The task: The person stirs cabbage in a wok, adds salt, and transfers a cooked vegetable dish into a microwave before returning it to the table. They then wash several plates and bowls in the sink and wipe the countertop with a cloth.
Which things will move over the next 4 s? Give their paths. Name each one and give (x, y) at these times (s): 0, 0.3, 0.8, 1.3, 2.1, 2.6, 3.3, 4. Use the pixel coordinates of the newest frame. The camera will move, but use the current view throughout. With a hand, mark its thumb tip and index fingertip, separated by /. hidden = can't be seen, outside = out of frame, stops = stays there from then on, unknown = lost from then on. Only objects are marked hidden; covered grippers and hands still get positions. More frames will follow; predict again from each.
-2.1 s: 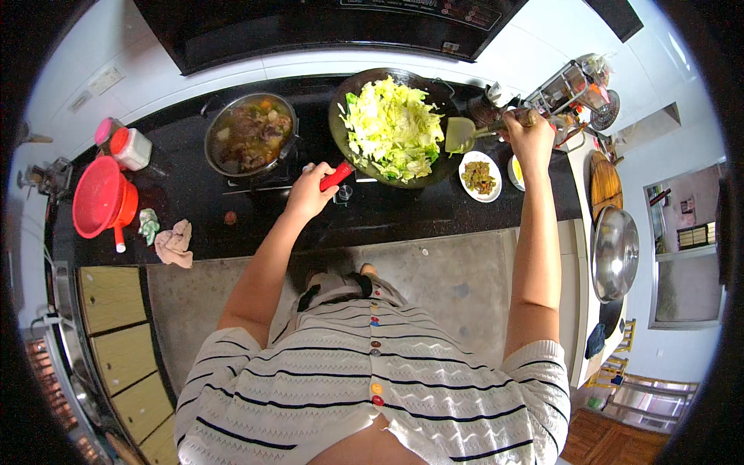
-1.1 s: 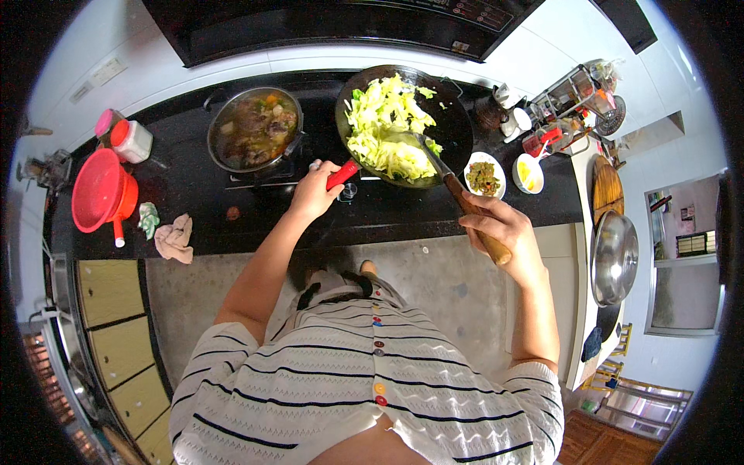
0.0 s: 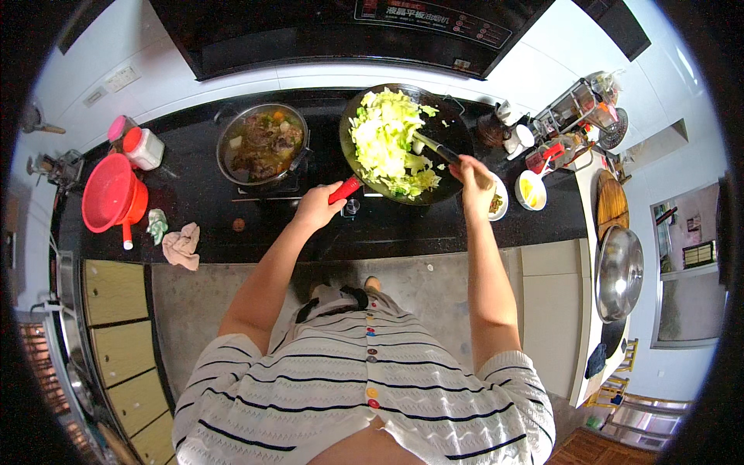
metal spatula with wooden handle: (449, 156) (429, 183) (414, 191) (422, 162) (429, 140) (422, 184) (432, 127) (459, 196)
chopped cabbage: (389, 142) (385, 144) (385, 142) (398, 141) (400, 142) (399, 144) (395, 146) (402, 155)
right hand: (466, 163)/(462, 160) (443, 225)/(438, 214) (434, 234)/(423, 220) (426, 202)/(421, 189) (433, 178)/(426, 168) (432, 220)/(423, 206) (435, 143)/(436, 136) (495, 247)/(489, 233)

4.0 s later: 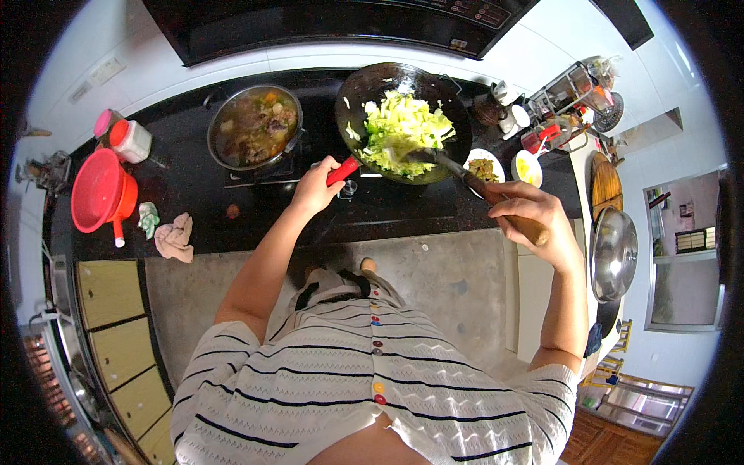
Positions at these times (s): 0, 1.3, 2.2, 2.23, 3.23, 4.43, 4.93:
metal spatula with wooden handle: (465, 176) (450, 148) (419, 160) (419, 158) (403, 165) (386, 181) (386, 181)
black wok with red handle: (402, 123) (403, 124) (408, 123) (407, 122) (404, 122) (429, 128) (429, 128)
chopped cabbage: (405, 134) (393, 121) (396, 122) (395, 121) (396, 122) (428, 130) (428, 130)
white plate of green peppers: (484, 171) (484, 171) (484, 171) (484, 171) (484, 171) (479, 176) (520, 270)
left hand: (342, 184)/(335, 168) (342, 184)/(335, 160) (347, 183)/(344, 164) (347, 183)/(344, 164) (345, 183)/(342, 164) (455, 195)/(438, 180) (486, 273)/(488, 251)
right hand: (501, 227)/(496, 213) (462, 169)/(461, 159) (430, 198)/(420, 189) (430, 196)/(420, 188) (407, 211)/(400, 194) (470, 200)/(480, 195) (496, 294)/(505, 293)

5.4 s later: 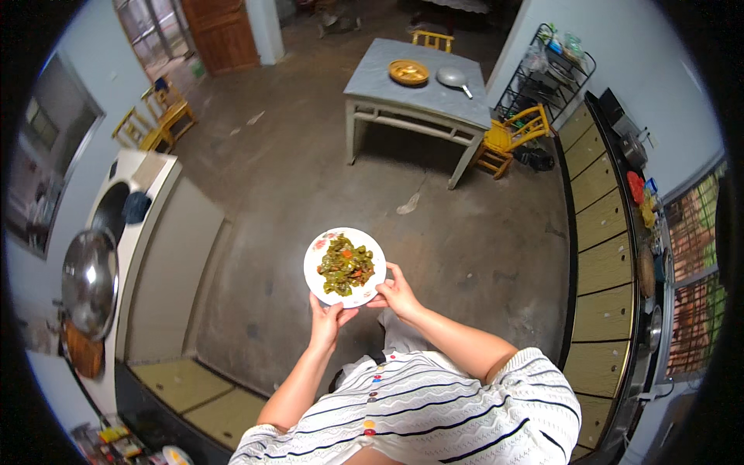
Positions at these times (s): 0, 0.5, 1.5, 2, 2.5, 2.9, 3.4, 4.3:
white plate of green peppers: (344, 267) (430, 144) (414, 56) (393, 71) (393, 74) (405, 64) stops
left hand: (341, 305)/(321, 286) (415, 173)/(403, 163) (408, 67)/(396, 66) (388, 79)/(379, 78) (385, 86)/(378, 86) (432, 62)/(422, 49) (541, 163)/(543, 155) (604, 132)/(600, 135)
right hand: (377, 285)/(381, 265) (446, 172)/(450, 166) (426, 70)/(430, 72) (403, 82)/(411, 83) (403, 80)/(408, 78) (466, 92)/(476, 84) (558, 175)/(563, 167) (626, 147)/(626, 148)

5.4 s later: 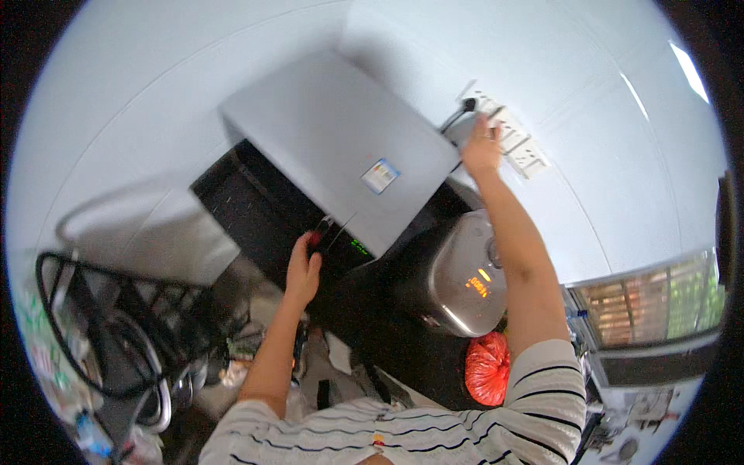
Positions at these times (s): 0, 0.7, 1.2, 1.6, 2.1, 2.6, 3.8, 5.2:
silver microwave door: (279, 184) (244, 189) (205, 203) (205, 203) (205, 203) (205, 203) (205, 203) hidden
floral dish of yellow and green vegetables: hidden (283, 170) (283, 170) (283, 170) (291, 166) (272, 196) (286, 411) outside
left hand: (317, 251)/(308, 232) (244, 273)/(242, 265) (198, 299)/(192, 295) (283, 187)/(277, 183) (289, 175)/(277, 175) (272, 211)/(259, 209) (293, 363)/(271, 348) outside
right hand: (468, 143)/(477, 126) (358, 265)/(367, 234) (355, 262)/(367, 230) (349, 268)/(361, 233) (335, 314)/(329, 298) (301, 233)/(301, 231) (317, 353)/(306, 345) outside

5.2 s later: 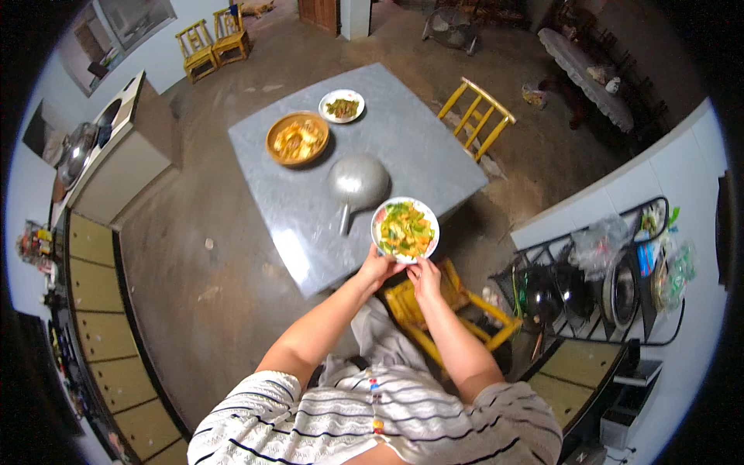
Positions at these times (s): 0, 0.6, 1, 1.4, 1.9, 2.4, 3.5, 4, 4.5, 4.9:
floral dish of yellow and green vegetables: (405, 229) (417, 159) (415, 156) (422, 164) (422, 164) (422, 164) (422, 164) hidden hidden hidden
left hand: (397, 256)/(388, 238) (413, 194)/(403, 184) (406, 190)/(397, 183) (400, 226)/(396, 211) (338, 408)/(356, 398) outside outside outside outside outside
right hand: (418, 258)/(415, 257) (434, 189)/(436, 191) (429, 184)/(429, 188) (418, 243)/(423, 245) (348, 464)/(352, 447) outside outside outside outside outside

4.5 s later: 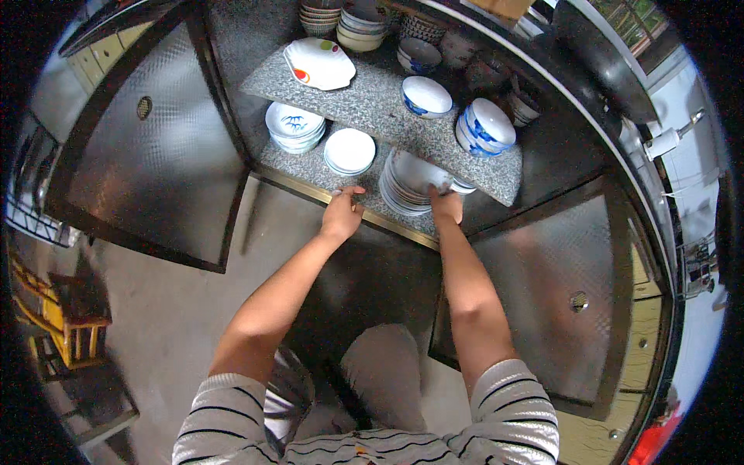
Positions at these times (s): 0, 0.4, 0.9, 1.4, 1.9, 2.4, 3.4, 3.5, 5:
yellow-green cabinet door: (157, 145) (157, 145) (157, 145) (157, 145) (157, 145) (185, 100) outside stops
yellow-green cabinet door: (546, 302) (546, 302) (546, 302) (546, 302) (546, 302) (572, 229) (525, 233) (525, 233) hidden
empty white plate with pink flowers: (420, 173) (427, 166) (359, 202) (288, 230) (246, 240) (137, 208) (312, 207) (339, 206) (455, 11)
empty plain white plate: hidden hidden (418, 167) (425, 167) (403, 211) (563, 331) (595, 305) (607, 308) (547, 88)
left hand: (357, 203)/(360, 190) (378, 209)/(379, 204) (335, 211)/(329, 195) (255, 236)/(251, 221) (194, 233)/(206, 237) (88, 183)/(108, 191) (223, 123)/(246, 166) (249, 119)/(262, 168) outside/(417, 0)
right hand: (433, 186)/(445, 193) (446, 180)/(447, 186) (401, 215)/(400, 224) (445, 181)/(459, 181) (428, 222)/(435, 215) (593, 312)/(581, 308) (613, 314)/(588, 308) (620, 317)/(598, 308) (565, 112)/(557, 113)

